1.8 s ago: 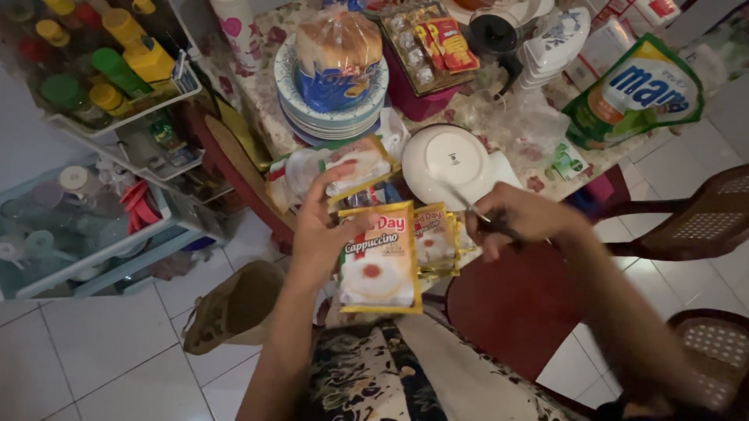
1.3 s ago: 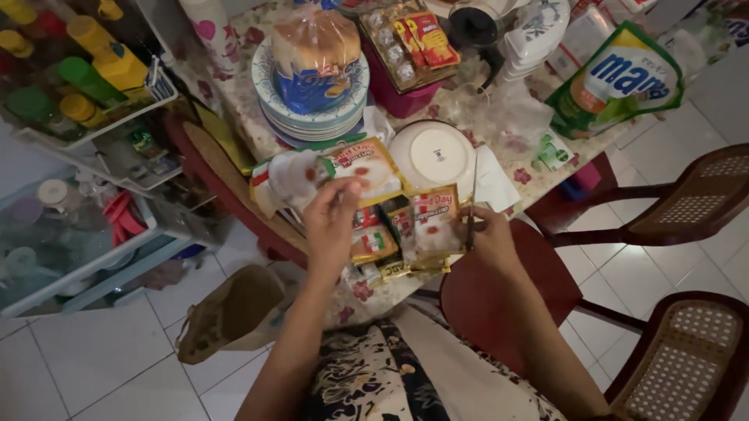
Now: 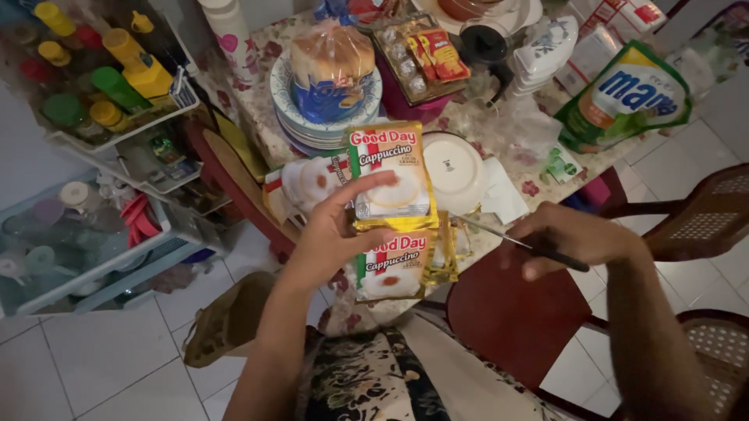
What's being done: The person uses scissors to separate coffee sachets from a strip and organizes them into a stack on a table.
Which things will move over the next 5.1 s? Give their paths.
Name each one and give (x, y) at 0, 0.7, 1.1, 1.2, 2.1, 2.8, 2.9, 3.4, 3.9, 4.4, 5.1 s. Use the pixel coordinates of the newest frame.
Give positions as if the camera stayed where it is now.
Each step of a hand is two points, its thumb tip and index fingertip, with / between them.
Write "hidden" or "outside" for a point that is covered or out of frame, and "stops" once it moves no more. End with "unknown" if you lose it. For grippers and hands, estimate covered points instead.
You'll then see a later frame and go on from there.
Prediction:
black-handled scissors: (527, 246) (501, 236) (494, 237) (489, 237) (456, 232) (447, 229) (449, 227) (450, 207) (485, 193) (457, 204) (522, 237)
Good Day cappuccino sachet: (392, 175) (404, 185) (399, 186) (396, 187) (389, 179) (391, 176) (389, 171) (349, 161) (390, 180) hidden hidden
Good Day cappuccino sachet: (393, 265) (402, 274) (396, 276) (395, 276) (388, 270) (395, 266) (393, 259) (401, 232) (433, 237) hidden hidden
Good Day cappuccino sachet: hidden hidden hidden hidden hidden hidden hidden hidden hidden (403, 257) (396, 280)
left hand: (393, 239)/(392, 179) (405, 254)/(406, 189) (401, 253)/(400, 187) (402, 254)/(399, 188) (406, 252)/(393, 181) (413, 250)/(397, 180) (406, 242)/(386, 173) (385, 198)/(356, 161) (400, 224)/(398, 193) (378, 219)/(360, 182) (402, 255)/(389, 183)
right hand: (524, 281)/(511, 263) (517, 285)/(489, 261) (509, 286)/(484, 262) (505, 285)/(484, 260) (473, 271)/(458, 254) (461, 267)/(461, 248) (472, 263)/(459, 241) (419, 239)/(438, 229) (454, 195)/(465, 206) (414, 235)/(441, 227) (531, 291)/(504, 257)

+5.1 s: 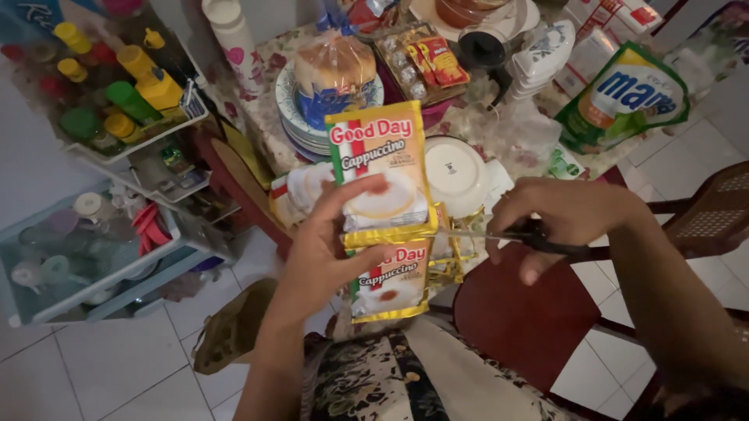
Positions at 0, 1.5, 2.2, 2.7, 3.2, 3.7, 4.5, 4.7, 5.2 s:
black-handled scissors: (515, 236) (457, 235) (448, 236) (466, 243) (472, 232) (475, 227) hidden hidden hidden
Good Day cappuccino sachet: (382, 173) (382, 170) (390, 171) (411, 171) (345, 167) (367, 181) (402, 203) (413, 177) (392, 212)
Good Day cappuccino sachet: (390, 278) (384, 287) (393, 290) (410, 296) (374, 260) (381, 264) (381, 271) (372, 252) (369, 172)
left hand: (395, 254)/(383, 184) (406, 259)/(383, 182) (415, 260)/(392, 180) (427, 266)/(406, 174) (374, 229)/(345, 173) (384, 236)/(370, 196) (396, 249)/(396, 221) (378, 225)/(362, 195) (370, 166)/(362, 168)
right hand: (525, 289)/(498, 256) (470, 276)/(458, 262) (463, 275)/(458, 266) (470, 284)/(470, 261) (531, 230)/(552, 218) (482, 234)/(489, 236) (425, 209)/(419, 194) (419, 177)/(412, 186) (399, 199)/(395, 198)

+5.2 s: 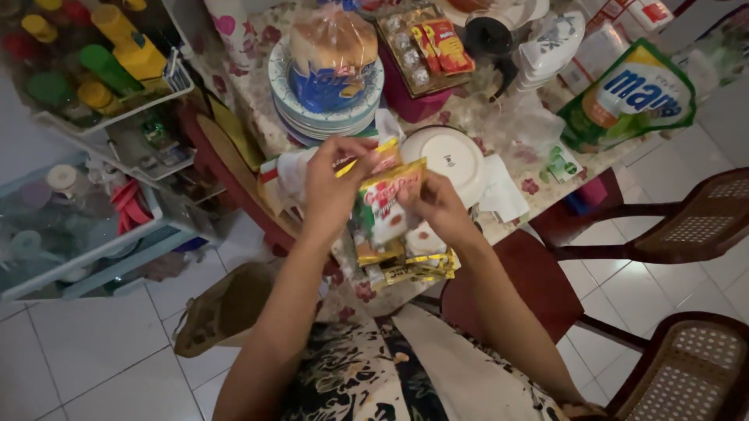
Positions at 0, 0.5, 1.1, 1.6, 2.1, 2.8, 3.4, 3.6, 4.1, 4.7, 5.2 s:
Good Day cappuccino sachet: (391, 203) (416, 189) (444, 217) (413, 206) (440, 218) (390, 241) (395, 238) (383, 248) stops
Good Day cappuccino sachet: (370, 161) (404, 170) (450, 198) (421, 192) (447, 203) (393, 235) (397, 232) (383, 243) (382, 240) hidden hidden
small blue packet: hidden hidden hidden hidden (373, 224) (373, 224) (373, 224) (373, 224) (378, 221) (412, 174) (387, 192)
bunch of brown and gold sachets: (378, 248) (378, 248) (377, 242) (371, 232) (377, 210) (371, 207) (366, 206) (365, 205) (365, 204) (368, 212) (371, 215)
left hand: (371, 154)/(362, 157) (406, 208)/(392, 168) (381, 282)/(386, 236) (360, 238)/(365, 228) (367, 230)/(364, 196) (363, 232)/(368, 211) (359, 237)/(354, 209) (364, 232)/(356, 207) (364, 226)/(363, 211) (363, 229)/(354, 208) (354, 226)/(360, 214)
right hand: (399, 190)/(395, 188) (409, 199)/(409, 176) (450, 215)/(448, 211) (419, 202)/(416, 204) (446, 210)/(441, 214) (398, 245)/(397, 236) (404, 239)/(406, 231) (392, 249)/(390, 241) (393, 216)/(395, 214) (413, 172)/(423, 171) (389, 197)/(394, 195)

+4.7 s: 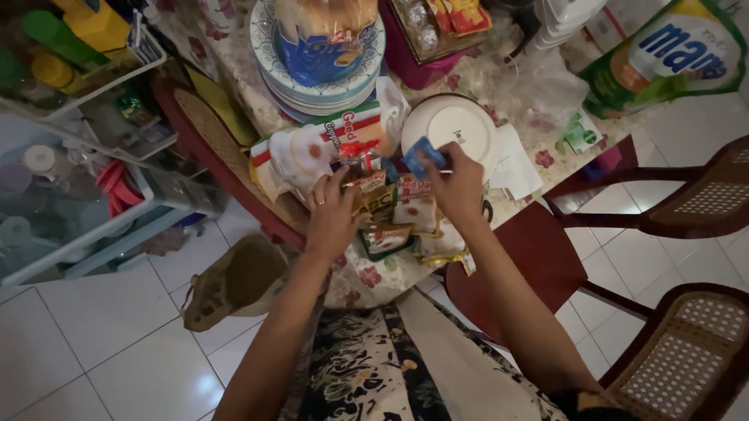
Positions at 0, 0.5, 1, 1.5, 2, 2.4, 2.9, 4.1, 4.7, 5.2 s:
small blue packet: (423, 158) (394, 173) stops
pack of black batteries: (360, 165) (360, 165) (366, 162) (363, 145) (347, 130) (344, 136) (360, 112) (432, 84) (404, 95) (426, 151)
clear and red battery packaging: (358, 154) (358, 154) (368, 153) (371, 143) (371, 140) (335, 151) (342, 131) (375, 127) (360, 130) (360, 130)
left hand: (368, 217)/(357, 194) (358, 213)/(364, 200) (366, 219)/(368, 206) (381, 217)/(371, 204) (341, 159)/(323, 140) (342, 164)/(336, 136) (337, 146)/(343, 106) (365, 119)/(340, 123) (360, 227)/(351, 189) (342, 209)/(345, 177)
right hand: (424, 156)/(436, 154) (396, 180)/(402, 177) (397, 165)/(408, 137) (386, 143)/(391, 132) (375, 161)/(383, 117) (367, 159)/(354, 130) (367, 142)/(369, 114) (438, 100)/(437, 93) (411, 121)/(420, 96) (433, 173)/(442, 145)

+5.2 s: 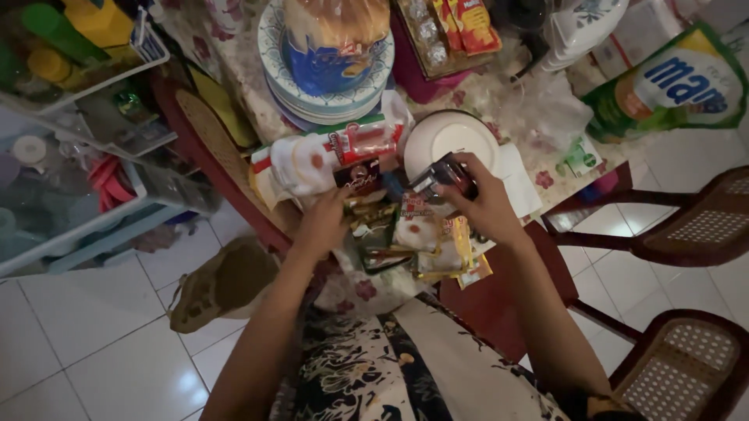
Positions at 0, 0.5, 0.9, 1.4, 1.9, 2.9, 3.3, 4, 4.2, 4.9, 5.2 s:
Good Day cappuccino sachet: (420, 223) (420, 223) (420, 223) (420, 223) (420, 223) (420, 223) (420, 223) (420, 223) (420, 223) (430, 199) (431, 195)
Good Day cappuccino sachet: (384, 251) (384, 251) (384, 251) (384, 251) (377, 216) (377, 213) (375, 213) (384, 214) stops
pack of black batteries: (442, 179) (424, 199) (420, 274) (383, 284) (378, 266) (377, 252) (410, 224) (381, 235) (380, 233) (317, 134) (323, 156)
bunch of brown and gold sachets: (369, 203) (368, 196) (370, 199) (371, 192) (368, 190) (370, 187) stops
left hand: (344, 219)/(348, 188) (356, 216)/(354, 188) (353, 204)/(356, 187) (359, 197)/(354, 184) (374, 220)/(356, 179) (384, 219)/(361, 172) (381, 219)/(338, 164) (369, 231)/(355, 190) (373, 241)/(363, 207) (321, 152)/(297, 128) (321, 172)/(300, 144)
right hand: (440, 191)/(450, 163) (425, 212)/(430, 186) (425, 285)/(413, 265) (393, 292)/(378, 271) (389, 272)/(374, 245) (384, 251)/(384, 227) (412, 237)/(414, 211) (397, 253)/(385, 227) (392, 247)/(395, 222) (434, 183)/(455, 167) (437, 185)/(455, 180)

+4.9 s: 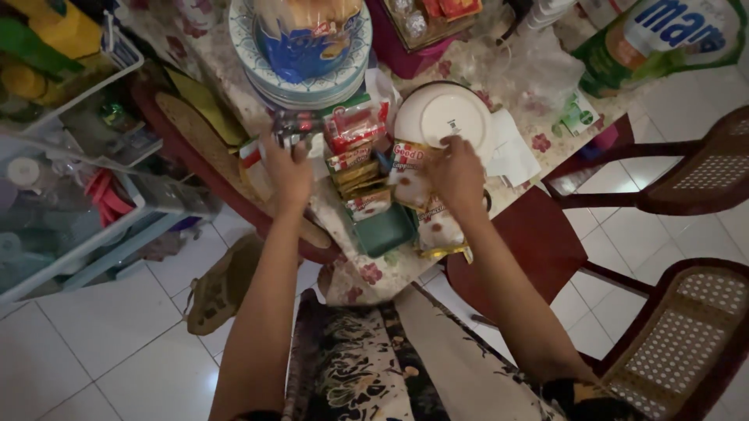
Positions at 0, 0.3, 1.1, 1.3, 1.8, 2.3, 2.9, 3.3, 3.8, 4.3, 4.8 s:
Good Day cappuccino sachet: (413, 175) (413, 170) (387, 217) (391, 215) (383, 210) (382, 209) (372, 206) stops
Good Day cappuccino sachet: (439, 227) (439, 227) (443, 222) (441, 220) (445, 221) (447, 219) (375, 229) (379, 234) (378, 226) (386, 227) (386, 230)
pack of black batteries: (297, 125) (308, 147) (308, 155) stops
left hand: (304, 143)/(278, 121) (310, 164)/(284, 138) (382, 227)/(353, 212) (384, 223)/(365, 218) (363, 224)/(354, 216) (360, 221)/(353, 212) (350, 236)/(341, 207) (374, 245)/(347, 207) (381, 238)/(343, 201) (383, 246)/(342, 196) (379, 243)/(338, 194)
right hand: (421, 161)/(441, 142) (425, 163)/(444, 155) (454, 201)/(483, 195) (429, 224)/(472, 202) (449, 224)/(450, 221) (455, 223)/(448, 215) (393, 235)/(398, 204) (404, 234)/(418, 190) (411, 222)/(406, 197) (434, 219)/(453, 206) (431, 227)/(460, 204)

